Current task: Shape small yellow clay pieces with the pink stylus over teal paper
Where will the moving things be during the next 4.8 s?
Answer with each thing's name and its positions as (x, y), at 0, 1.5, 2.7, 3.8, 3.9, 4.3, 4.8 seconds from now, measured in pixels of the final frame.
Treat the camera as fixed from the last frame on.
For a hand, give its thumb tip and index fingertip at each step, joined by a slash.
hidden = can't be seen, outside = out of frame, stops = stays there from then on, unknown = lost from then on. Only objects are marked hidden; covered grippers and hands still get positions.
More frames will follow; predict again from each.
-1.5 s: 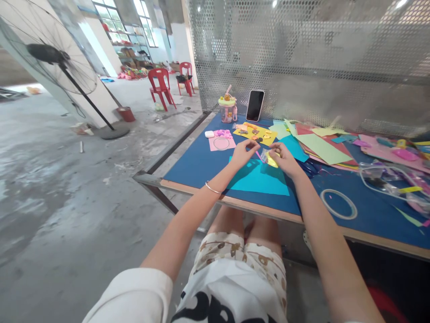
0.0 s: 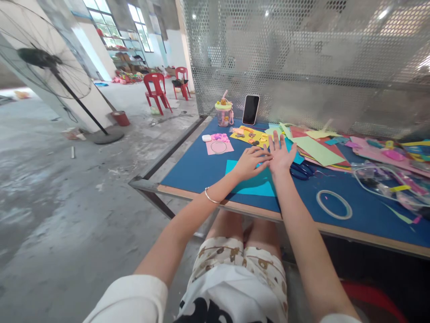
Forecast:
left hand: (270, 165)/(276, 160) (258, 148)/(257, 146) (257, 147)/(256, 144) (258, 152)/(256, 148) (257, 152)/(256, 148) stops
right hand: (297, 141)/(279, 131) (259, 147)/(258, 147) (259, 147)/(258, 147) (258, 151)/(257, 150) stops

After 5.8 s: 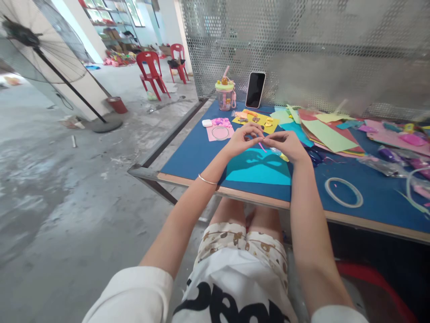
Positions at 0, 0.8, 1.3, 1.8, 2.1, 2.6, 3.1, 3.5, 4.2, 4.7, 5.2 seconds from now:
right hand: (264, 142)/(263, 143) (263, 137)/(262, 136) (265, 137)/(265, 133) (264, 138)/(264, 136) (264, 138)/(264, 135) (264, 137)/(263, 137) (264, 136)/(263, 137) (264, 136)/(263, 136) (265, 135)/(264, 135) (264, 131)/(263, 132) (262, 131)/(262, 133)

